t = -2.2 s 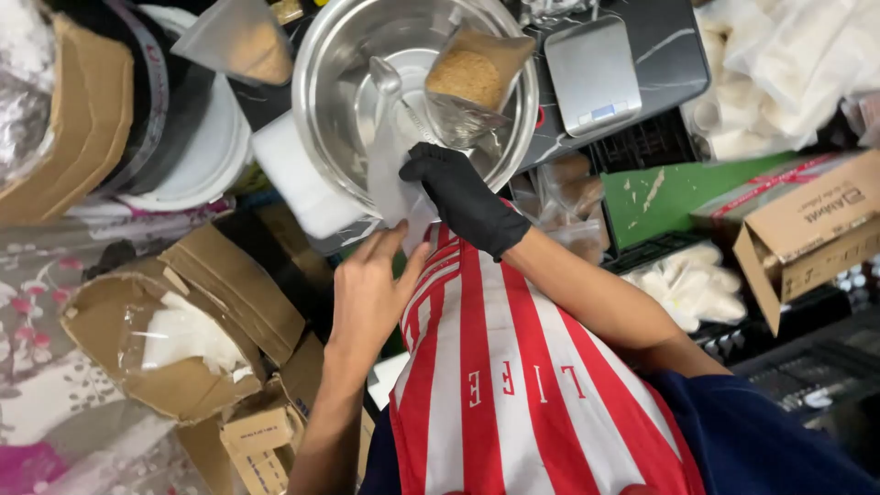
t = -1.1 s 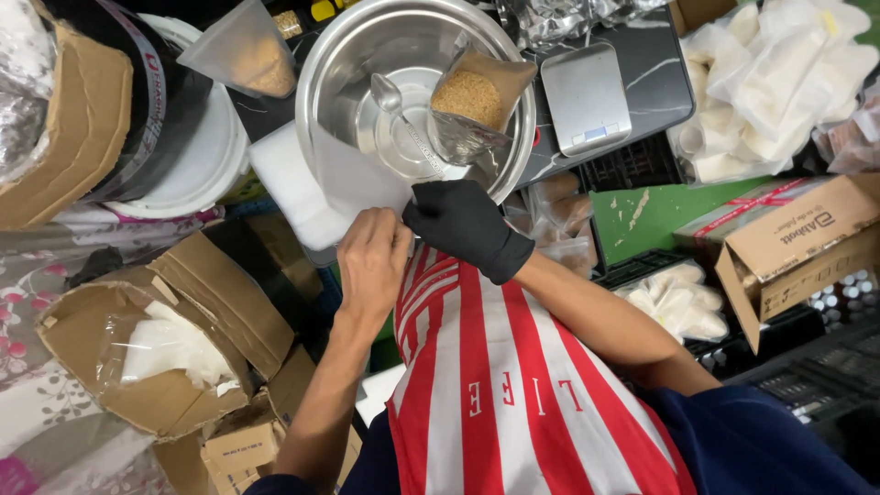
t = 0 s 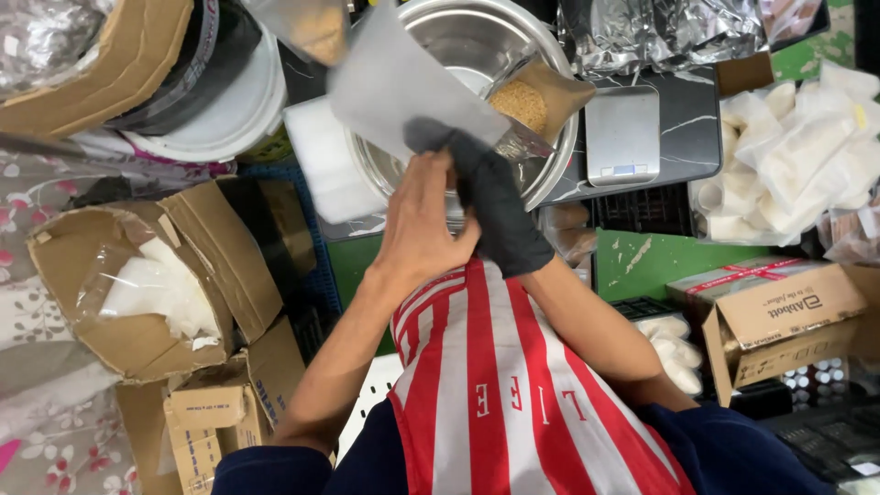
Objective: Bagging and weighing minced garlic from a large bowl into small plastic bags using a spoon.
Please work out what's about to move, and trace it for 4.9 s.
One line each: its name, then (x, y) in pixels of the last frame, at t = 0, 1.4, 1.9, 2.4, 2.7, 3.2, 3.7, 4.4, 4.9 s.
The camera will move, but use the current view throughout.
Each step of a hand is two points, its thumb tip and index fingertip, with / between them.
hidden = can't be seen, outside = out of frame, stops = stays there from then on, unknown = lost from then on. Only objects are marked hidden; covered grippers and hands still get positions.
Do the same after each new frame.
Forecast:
small translucent plastic bag: (406, 96) (403, 157) (411, 212) (403, 288) (343, 214) (299, 246) (301, 224) (395, 152) (440, 143)
metal spoon: (443, 109) (443, 109) (443, 109) (443, 109) (443, 109) (443, 109) (426, 124) (622, 117) (656, 80)
left hand: (468, 209)/(460, 162) (329, 136)/(320, 152) (252, 172)/(258, 118) (447, 314)/(470, 225) (366, 232)/(328, 146) (251, 264)/(216, 179) (273, 233)/(235, 153) (348, 121)/(322, 64) (446, 144)/(416, 85)
right hand: (434, 118)/(422, 125) (450, 148)/(458, 196) (473, 183)/(479, 204) (427, 282)/(432, 277) (430, 173)/(428, 129) (431, 182)/(423, 159) (432, 156)/(428, 141) (570, 166)/(596, 124) (650, 72)/(658, 68)

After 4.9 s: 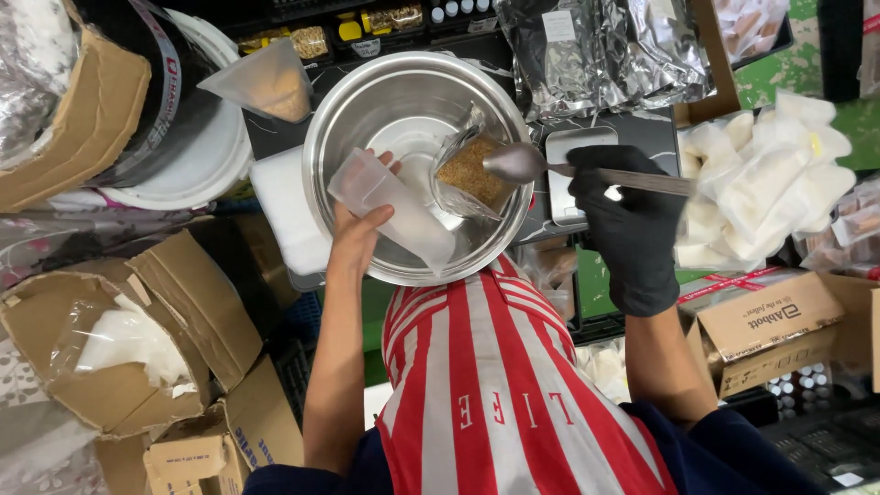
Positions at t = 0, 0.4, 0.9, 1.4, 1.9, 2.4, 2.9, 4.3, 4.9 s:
small translucent plastic bag: (393, 209) (433, 223) (428, 212) (406, 181) (423, 173) (416, 183) (431, 195) (425, 179) (370, 160)
metal spoon: (577, 170) (496, 168) (522, 171) (549, 171) (538, 180) (550, 197) (488, 171) (449, 212) (419, 201)
left hand: (398, 211)/(368, 153) (416, 207)/(396, 182) (431, 207)/(397, 161) (439, 220)/(383, 140) (455, 217)/(406, 134) (450, 217)/(396, 146) (454, 231)/(415, 163) (459, 213)/(413, 136) (403, 202)/(342, 135)
right hand: (574, 158)/(581, 156) (492, 170)/(490, 164) (530, 165)/(521, 158) (580, 164)/(572, 158) (558, 175)/(558, 158) (576, 195)/(570, 191) (490, 163)/(482, 163) (467, 228)/(455, 227) (424, 241)/(422, 230)

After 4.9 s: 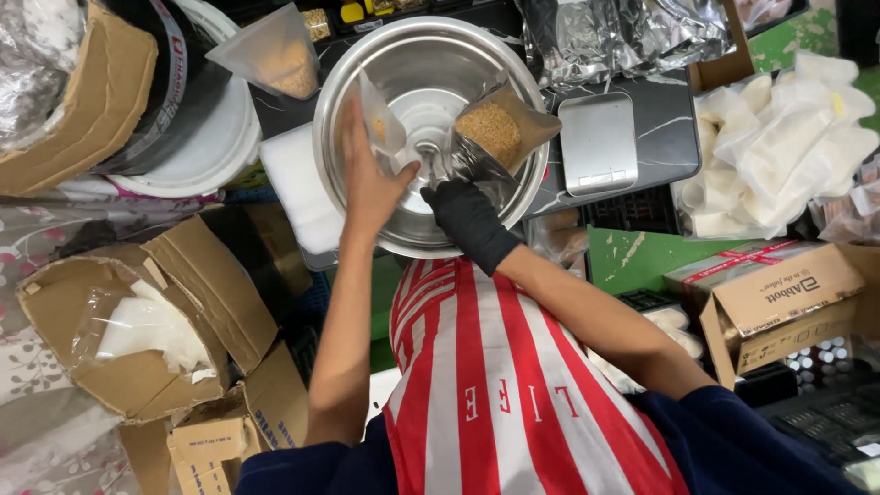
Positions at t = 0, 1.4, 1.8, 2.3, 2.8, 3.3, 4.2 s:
metal spoon: (432, 168) (423, 132) stops
foil bag of minced garlic: (498, 133) (509, 128) (511, 121) (508, 123) (496, 122) (498, 136) (494, 118)
red-handled scissors: hidden (591, 226) (539, 236) (512, 225) (523, 198) (529, 183) (508, 145)
left hand: (416, 167)/(353, 96) (511, 174)/(491, 190) (503, 169)/(487, 197) (513, 187)/(500, 202) (511, 190)/(501, 204) (530, 202)/(516, 219) (544, 176)/(521, 208)
right hand: (437, 212)/(435, 201) (584, 274)/(603, 248) (519, 286)/(572, 243) (481, 248)/(534, 220) (492, 223)/(534, 211) (521, 193)/(534, 184) (513, 158)/(526, 137)

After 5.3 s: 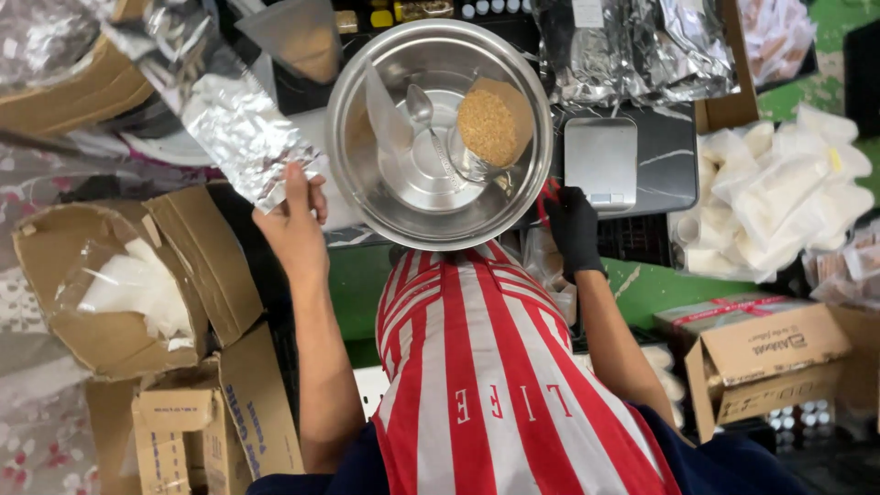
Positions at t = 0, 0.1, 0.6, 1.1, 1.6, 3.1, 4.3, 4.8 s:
small translucent plastic bag: (389, 124) (389, 124) (389, 124) (389, 124) (389, 124) (424, 147) (441, 126) (461, 121)
metal spoon: (433, 132) (433, 132) (433, 132) (433, 132) (423, 136) (544, 121) (577, 119) (489, 123)
silver foil strip: (220, 110) (200, 150) (84, 306) (152, 278) stops
left hand: (293, 166)/(324, 184) (268, 196)/(295, 206) (117, 331)/(123, 332) (357, 187)/(277, 126) (390, 183)/(387, 81) (451, 166)/(406, 94) (459, 152)/(432, 74) (483, 149)/(453, 68)
right hand: (546, 199)/(560, 194) (527, 193)/(540, 180) (611, 142)/(608, 142) (408, 178)/(401, 175) (427, 164)/(422, 158) (564, 116)/(559, 106) (623, 109)/(617, 105) (496, 144)/(484, 120)

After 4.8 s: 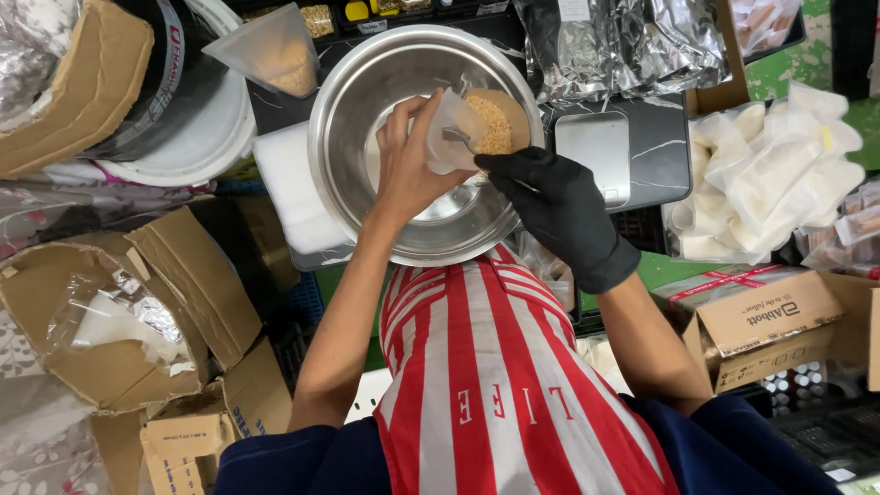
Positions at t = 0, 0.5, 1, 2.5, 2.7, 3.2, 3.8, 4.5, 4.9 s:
small translucent plastic bag: (451, 135) (435, 159) (429, 162) (436, 157) (437, 158) (425, 157) (445, 142) (408, 161) (408, 161)
metal spoon: (484, 158) (520, 160) (535, 152) (528, 128) (521, 141) (547, 135) (549, 132) (538, 140) (524, 148)
left hand: (477, 170)/(441, 92) (462, 199)/(430, 122) (455, 185)/(418, 126) (464, 188)/(426, 116) (465, 189)/(427, 120) (455, 182)/(415, 118) (450, 176)/(436, 104) (424, 209)/(371, 142) (437, 215)/(366, 137)
right hand: (494, 181)/(479, 159) (534, 148)/(517, 147) (591, 148)/(559, 142) (553, 136)/(535, 127) (557, 126)/(529, 132) (605, 123)/(575, 130) (610, 107)/(583, 119) (571, 136)/(555, 134) (566, 136)/(540, 137)

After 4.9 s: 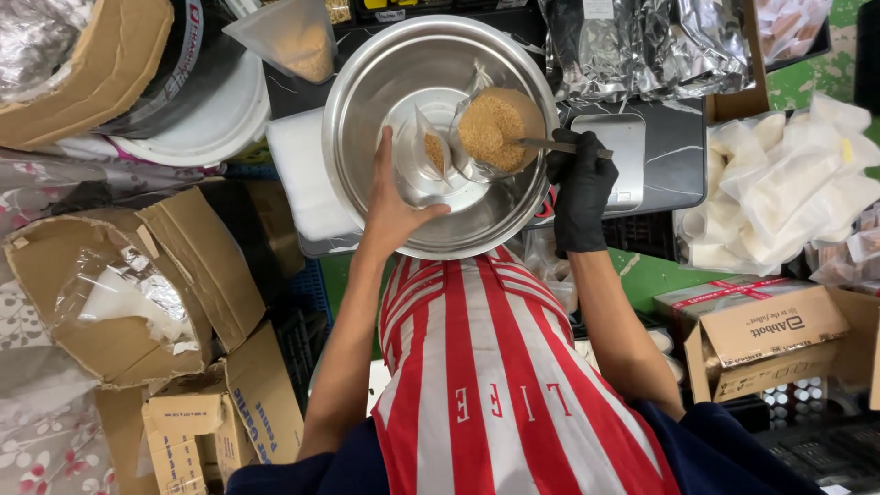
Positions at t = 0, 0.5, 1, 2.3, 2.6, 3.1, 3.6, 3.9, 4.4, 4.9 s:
small translucent plastic bag: (425, 151) (437, 143) (471, 135) (464, 143) (455, 146) (453, 131) (477, 133) (455, 148) (458, 156) (450, 152)
metal spoon: (543, 144) (576, 136) (538, 141) (557, 146) (559, 143) (587, 136) (512, 158) (564, 143) (549, 153) (566, 145)
left hand: (451, 207)/(385, 124) (467, 167)/(430, 104) (474, 168)/(457, 95) (489, 170)/(461, 103) (478, 174)/(449, 106) (466, 167)/(441, 95) (491, 164)/(463, 93) (481, 181)/(448, 109) (483, 185)/(450, 118) (475, 181)/(439, 110)
right hand: (587, 134)/(560, 134) (644, 128)/(607, 128) (575, 124)/(556, 140) (601, 139)/(575, 139) (614, 140)/(586, 137) (660, 135)/(624, 132) (528, 186)/(522, 165) (595, 152)/(578, 143) (593, 146)/(568, 142) (619, 141)/(589, 137)

